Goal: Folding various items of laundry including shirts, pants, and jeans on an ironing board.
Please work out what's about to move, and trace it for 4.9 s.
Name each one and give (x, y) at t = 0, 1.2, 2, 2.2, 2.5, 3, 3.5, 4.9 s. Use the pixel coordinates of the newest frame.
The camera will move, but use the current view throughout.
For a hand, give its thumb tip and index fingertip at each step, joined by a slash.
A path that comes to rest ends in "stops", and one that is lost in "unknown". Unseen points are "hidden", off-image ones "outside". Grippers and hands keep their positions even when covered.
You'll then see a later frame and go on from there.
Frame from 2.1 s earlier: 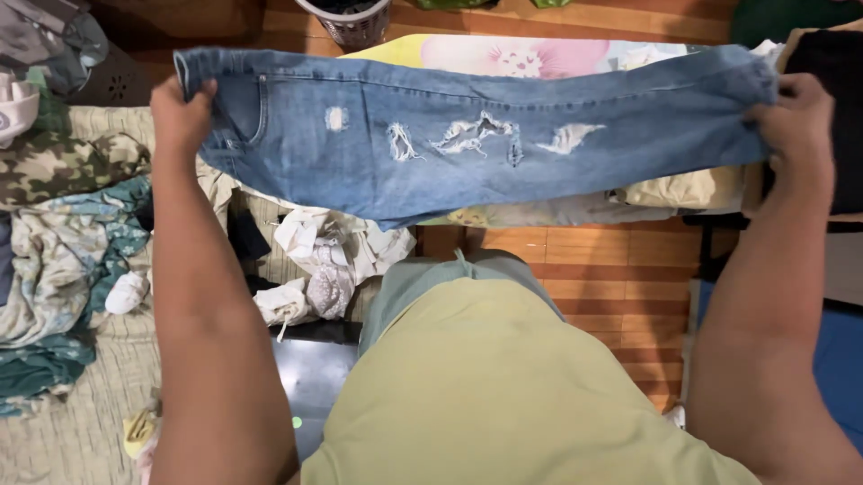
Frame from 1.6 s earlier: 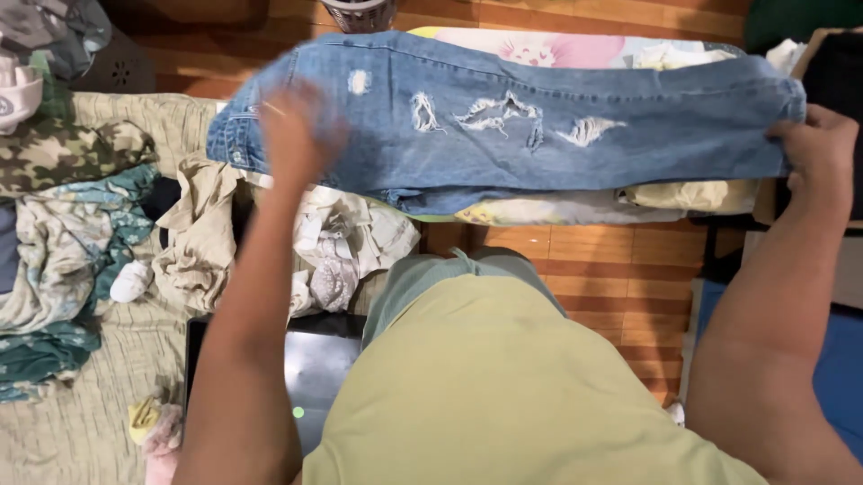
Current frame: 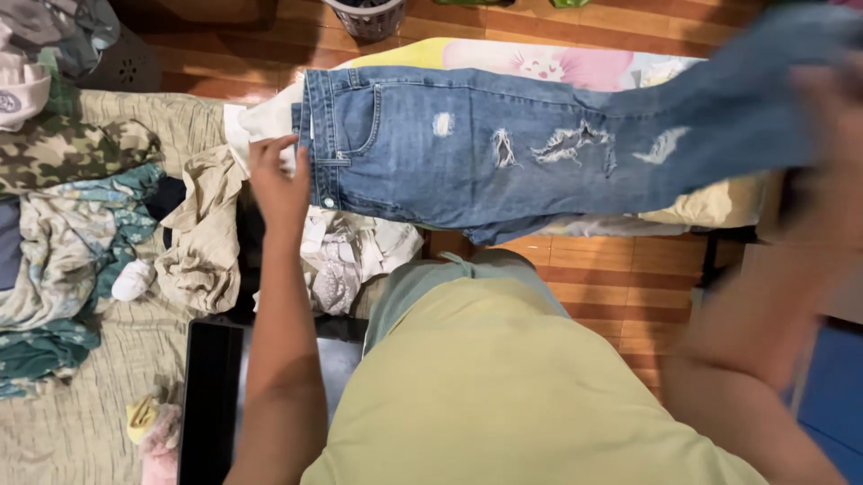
ripped blue jeans: (539, 145) (449, 171) (410, 162) (439, 151) (579, 177) outside outside (837, 138)
left hand: (312, 154)/(299, 142) (346, 150)/(311, 149) (352, 147)/(367, 154) (342, 143)/(334, 128) (452, 106)/(457, 81) outside outside (338, 284)/(328, 277)
right hand: (746, 85)/(759, 66) (576, 168)/(586, 160) (410, 219)/(410, 167) (501, 158)/(523, 117) (654, 185)/(668, 164) outside outside (376, 290)/(370, 285)

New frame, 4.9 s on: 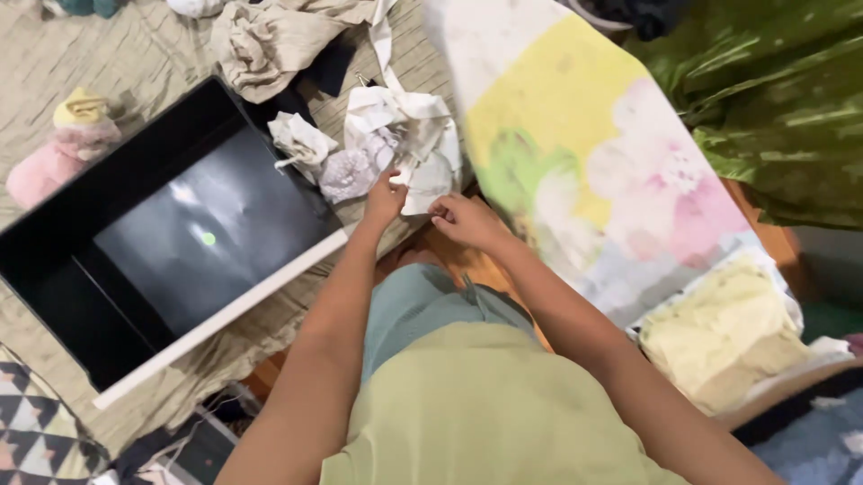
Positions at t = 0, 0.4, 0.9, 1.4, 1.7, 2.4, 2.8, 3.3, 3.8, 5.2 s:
white pants: (415, 141) (396, 99) (391, 90) (386, 118) (459, 16) (685, 113) (679, 147) (696, 161) (648, 10) (687, 210)
left hand: (402, 182)/(399, 168) (386, 139)/(386, 125) (381, 153)/(364, 120) (394, 78)/(386, 42) (418, 124)/(380, 60) outside outside (811, 126)/(841, 99) (551, 82)/(547, 5) (633, 3)/(599, 10)
right hand: (438, 218)/(435, 209) (431, 180)/(444, 175) (364, 140)/(365, 140) (388, 85)/(384, 27) outside outside outside (823, 100)/(787, 96) unknown

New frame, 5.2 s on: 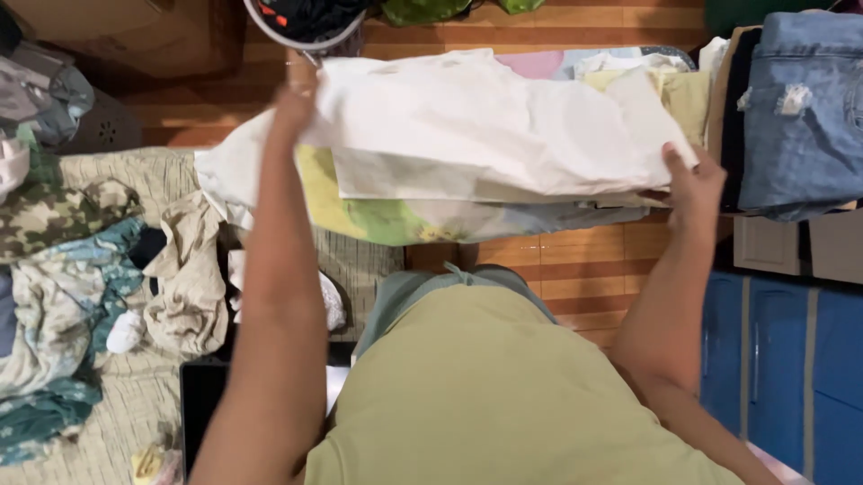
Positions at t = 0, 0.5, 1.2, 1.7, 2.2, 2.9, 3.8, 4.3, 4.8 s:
white pants: (499, 128) (503, 134) (413, 124) (397, 142) (381, 153) (382, 152) (432, 152) (445, 149) (453, 154)
left hand: (314, 74)/(307, 95) (363, 171)/(323, 157) (254, 173)/(214, 167) (238, 125)/(230, 140) (234, 131)/(218, 158) (234, 139)/(223, 131) (313, 157)/(309, 124) (362, 107)/(347, 81) (386, 119)/(373, 109)
right hand: (669, 145)/(672, 141) (676, 148)/(677, 149) (595, 119)/(609, 120) (423, 85)/(409, 60) (374, 80)/(378, 50) (377, 106)/(374, 95) (397, 125)/(387, 121) (401, 148)/(404, 136) (434, 204)/(446, 186)

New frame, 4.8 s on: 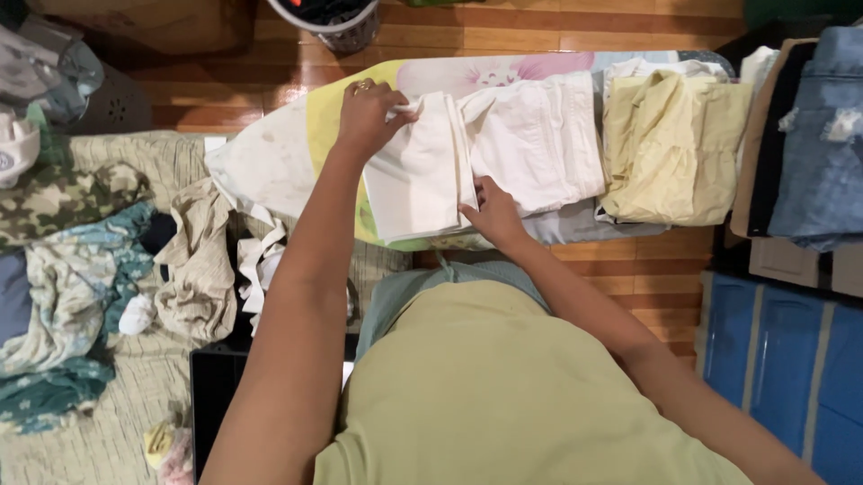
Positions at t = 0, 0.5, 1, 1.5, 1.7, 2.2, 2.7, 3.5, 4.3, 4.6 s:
white pants: (483, 155) (487, 148) (486, 139) (443, 141) (437, 137) (436, 141) (436, 140) (437, 151) (441, 146) (446, 149)
left hand: (414, 117)/(401, 105) (414, 104)/(404, 91) (421, 227)/(401, 194) (364, 205)/(314, 207) (368, 218)/(306, 216) (316, 203)/(315, 199) (307, 206)/(312, 203) (294, 123)/(267, 114) (281, 132)/(269, 120) (307, 168)/(294, 139)
right hand: (460, 207)/(473, 187) (452, 217)/(454, 200) (438, 179)/(447, 165) (406, 162)/(407, 144) (418, 138)/(447, 96) (366, 127)/(351, 108) (445, 88)/(433, 72) (437, 119)/(431, 113) (449, 150)/(431, 133) (455, 144)/(436, 130)

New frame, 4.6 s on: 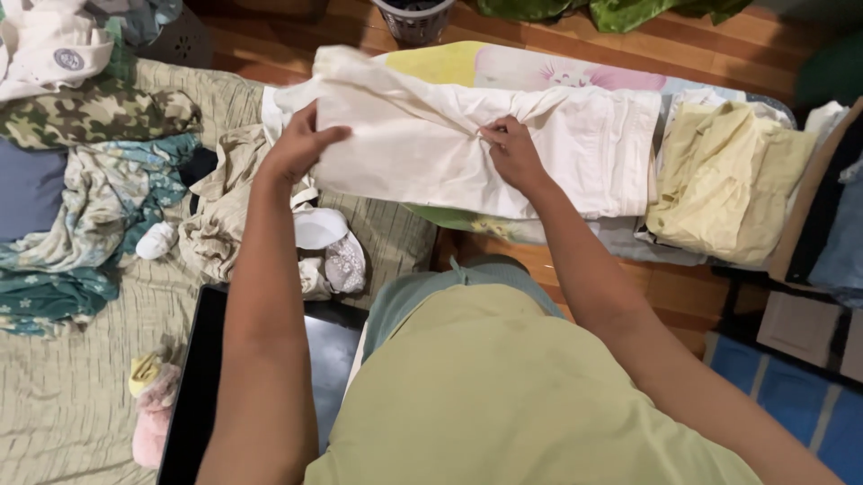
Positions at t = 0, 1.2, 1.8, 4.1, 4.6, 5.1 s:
white pants: (485, 145) (527, 155) (480, 152) outside outside outside
left hand: (352, 133)/(345, 104) (470, 106)/(446, 90) (397, 139)/(386, 108) outside outside (570, 114)/(568, 92)
right hand: (494, 144)/(479, 127) (508, 161)/(521, 155) (457, 231)/(459, 211) outside outside outside

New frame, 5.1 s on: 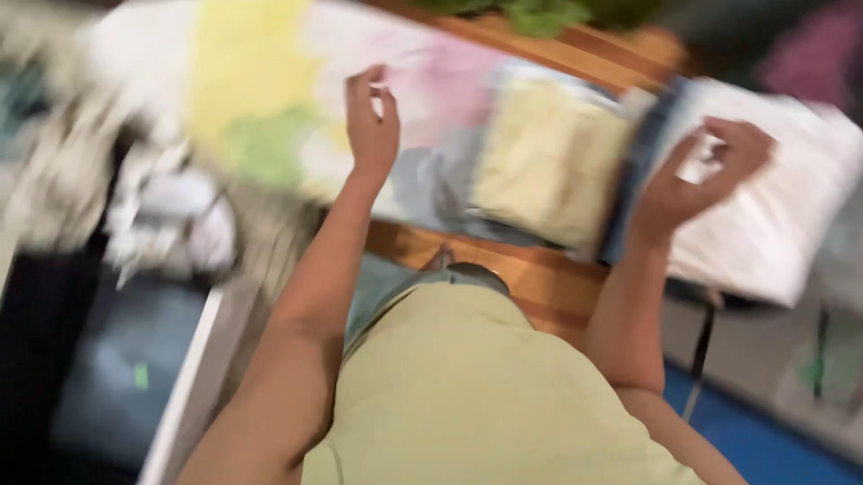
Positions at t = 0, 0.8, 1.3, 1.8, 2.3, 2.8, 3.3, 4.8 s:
beige crinkled shirt: (65, 175) (65, 175) (65, 175) outside (40, 277) outside (14, 271) (334, 192)
left hand: (392, 91)/(388, 67) (204, 281)/(201, 275) (178, 272)/(174, 265) (160, 293)/(164, 285) (132, 287)/(146, 277) (51, 299)/(56, 271) (101, 269)/(57, 242) (346, 112)/(342, 88)
right hand: (687, 131)/(697, 132) (221, 254)/(220, 251) (142, 223)/(125, 217) (133, 263)/(126, 264) (198, 298)/(201, 296) (107, 262)/(59, 245) (98, 134)/(129, 156) (483, 227)/(482, 224)

